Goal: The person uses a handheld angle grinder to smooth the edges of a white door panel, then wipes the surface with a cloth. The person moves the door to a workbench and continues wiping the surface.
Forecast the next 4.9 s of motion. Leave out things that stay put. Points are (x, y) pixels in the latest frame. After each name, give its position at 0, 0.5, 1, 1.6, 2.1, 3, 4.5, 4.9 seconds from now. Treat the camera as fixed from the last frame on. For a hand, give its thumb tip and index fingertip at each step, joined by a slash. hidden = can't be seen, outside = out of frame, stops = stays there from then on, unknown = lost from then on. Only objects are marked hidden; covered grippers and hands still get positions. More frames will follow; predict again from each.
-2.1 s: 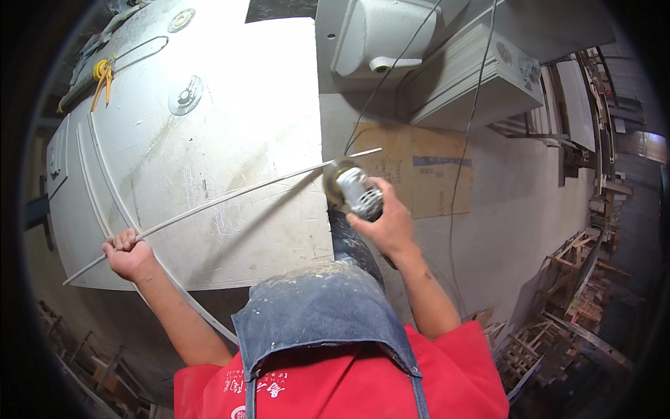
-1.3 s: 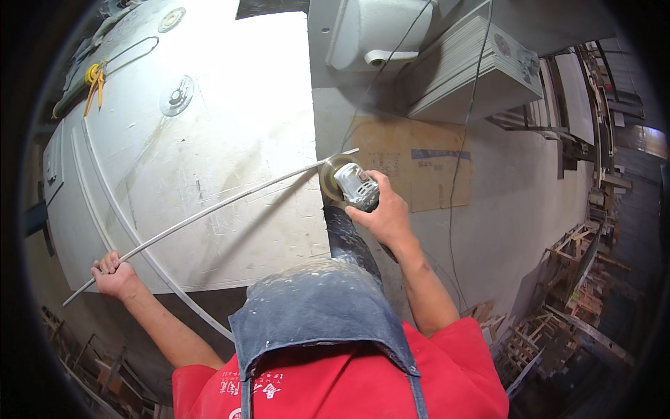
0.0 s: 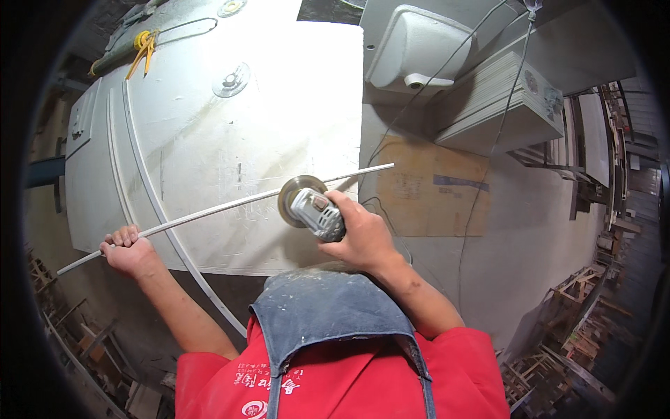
handheld angle grinder: (315, 212) (370, 198) (397, 190) (421, 183) (424, 202) (433, 197) (421, 212) (357, 211)
long thin white strip: (220, 207) (227, 204) (228, 203) (233, 203) (112, 169) (124, 216) stops
long thin white strip: (124, 199) (124, 199) (124, 199) (124, 199) (124, 199) (126, 218) (269, 190) (287, 215)
left hand: (101, 241)/(111, 236) (106, 232)/(116, 231) (107, 229)/(117, 228) (116, 231)/(124, 233) (134, 297)/(131, 281) (185, 254)/(185, 260) (249, 238)/(253, 232) (268, 236)/(269, 223)
right hand: (323, 244)/(330, 194) (366, 222)/(386, 183) (390, 211)/(412, 181) (413, 199)/(434, 177) (417, 214)/(433, 198) (426, 211)/(444, 195) (409, 230)/(439, 204) (350, 237)/(372, 196)

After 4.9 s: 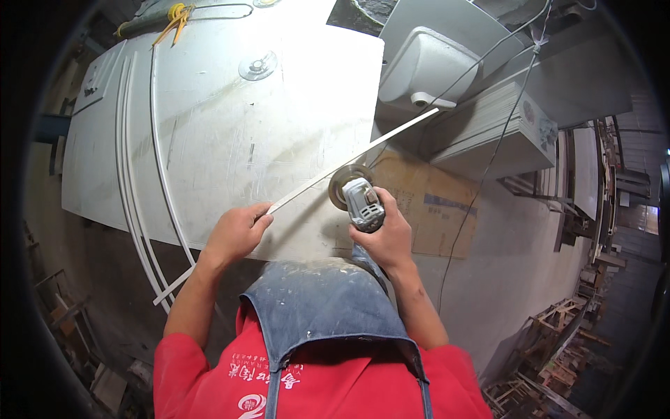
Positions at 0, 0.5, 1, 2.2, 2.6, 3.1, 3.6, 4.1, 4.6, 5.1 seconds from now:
handheld angle grinder: (361, 202) (350, 197) (359, 190) (317, 213) (339, 195) (363, 177) (321, 205) (354, 181) (375, 169) (378, 181)
long thin white strip: (298, 192) (290, 193) (282, 196) (244, 220) (242, 217) (246, 211) (227, 218) (227, 215) (234, 210) (237, 210)
left hand: (269, 218)/(271, 208) (265, 217)/(267, 207) (255, 221)/(258, 211) (204, 248)/(208, 239) (198, 249)/(203, 238) (197, 244)/(201, 235) (165, 260)/(171, 253) stops
right hand: (352, 227)/(377, 189) (345, 221)/(364, 182) (349, 211)/(372, 178) (316, 236)/(331, 201) (332, 215)/(352, 185) (352, 194)/(376, 169) (319, 227)/(335, 193) (346, 201)/(367, 173) (365, 185)/(388, 163) (367, 187)/(393, 172)

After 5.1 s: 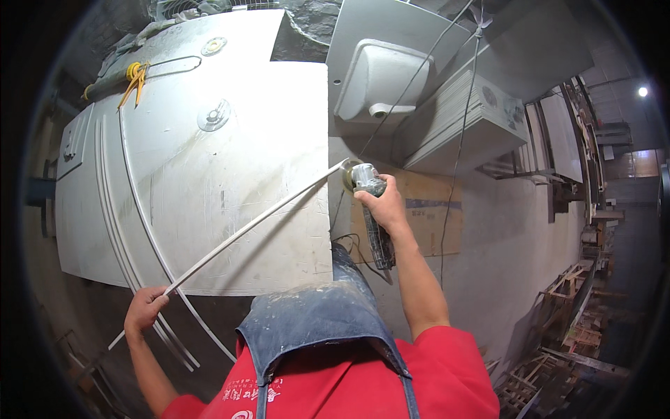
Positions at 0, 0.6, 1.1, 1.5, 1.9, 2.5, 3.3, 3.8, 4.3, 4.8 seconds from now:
handheld angle grinder: (367, 186) (360, 180) (330, 192) (367, 167) (381, 152) (314, 203) (373, 159) (305, 206) (339, 184) (372, 162)
long thin white strip: (232, 240) (231, 236) (231, 234) (234, 231) (234, 228) (226, 232) (232, 229) (242, 217) (246, 214) (247, 211)
left hand: (165, 301)/(170, 294) (162, 299)/(170, 293) (161, 295)/(167, 291) (161, 294)/(168, 289) (160, 289)/(168, 284) (158, 287)/(165, 282) (159, 284)/(166, 280) (189, 259)/(192, 253) stops
right hand: (358, 194)/(380, 175) (350, 190)/(373, 171) (330, 216)/(346, 181) (361, 185)/(380, 160) (375, 167)/(395, 147) (324, 227)/(331, 186) (369, 175)/(387, 150) (320, 234)/(321, 189) (342, 210)/(353, 173) (364, 184)/(382, 156)

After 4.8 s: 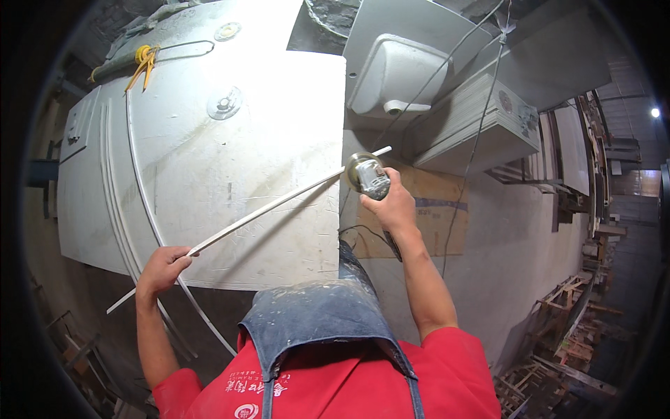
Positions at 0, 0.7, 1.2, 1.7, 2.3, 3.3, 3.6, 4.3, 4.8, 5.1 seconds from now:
handheld angle grinder: (372, 178) (327, 209) (366, 187) (339, 200) (413, 199) (389, 210) (274, 218) (288, 219) (320, 210) (333, 207)
long thin white strip: (246, 220) (246, 220) (246, 219) (247, 219) (215, 152) (189, 182) (202, 205) (214, 206) (226, 204) (229, 204)
left hand: (188, 262)/(193, 255) (186, 261)/(191, 254) (187, 260)/(191, 253) (186, 260)/(190, 255) (159, 234)/(167, 228) (101, 194)/(115, 187) (123, 217)/(138, 213) (130, 223)/(144, 220) (133, 219)/(146, 220) (134, 218)/(146, 219)
right hand: (361, 200)/(382, 172) (330, 234)/(341, 196) (356, 209)/(375, 179) (339, 224)/(353, 190) (403, 207)/(424, 195) (376, 229)/(403, 200) (284, 248)/(287, 197) (295, 245)/(300, 202) (322, 238)/(333, 197) (332, 233)/(347, 195)

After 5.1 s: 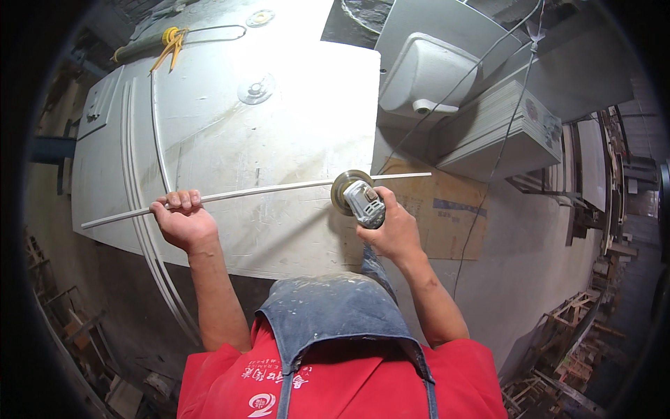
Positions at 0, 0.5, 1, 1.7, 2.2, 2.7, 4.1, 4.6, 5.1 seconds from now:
handheld angle grinder: (362, 201) (378, 200) (345, 217) (382, 203) (396, 203) (349, 216) (360, 222) (385, 212) (406, 206)
long thin white strip: (254, 191) (257, 190) (246, 200) (250, 198) (250, 198) (245, 203) (235, 209) stops
left hand: (152, 200)/(165, 201) (151, 201)/(166, 199) (127, 218)/(142, 215) (130, 215)/(142, 213) (130, 215)/(142, 213) (123, 221)/(134, 222) (111, 227)/(118, 231) (112, 224)/(118, 228) (114, 223)/(120, 227)
right hand: (359, 228)/(377, 189) (374, 223)/(392, 191) (346, 242)/(363, 203) (376, 225)/(396, 195) (385, 223)/(407, 196) (348, 241)/(365, 204) (358, 245)/(376, 210) (377, 233)/(399, 203) (397, 223)/(418, 200)

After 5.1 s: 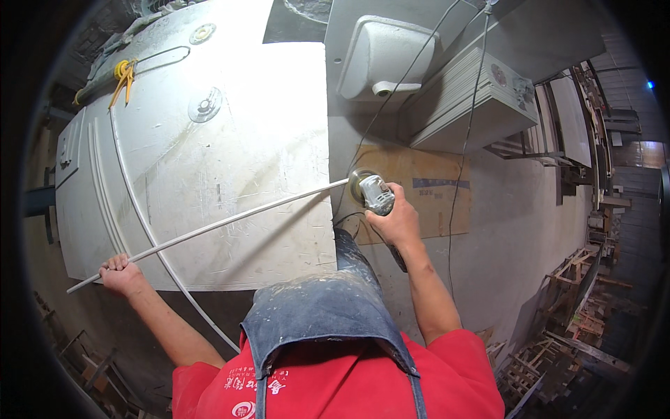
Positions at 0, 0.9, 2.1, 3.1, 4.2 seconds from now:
handheld angle grinder: (375, 195) (367, 200) (375, 200) (362, 208) (375, 199)
left hand: (101, 262)/(106, 265) (96, 274)/(101, 278) (96, 272)/(102, 276) (98, 279)/(104, 282) (98, 273)/(102, 278)
right hand: (368, 214)/(387, 187) (361, 220)/(379, 190) (367, 217)/(387, 192) (354, 221)/(375, 198) (367, 216)/(387, 191)

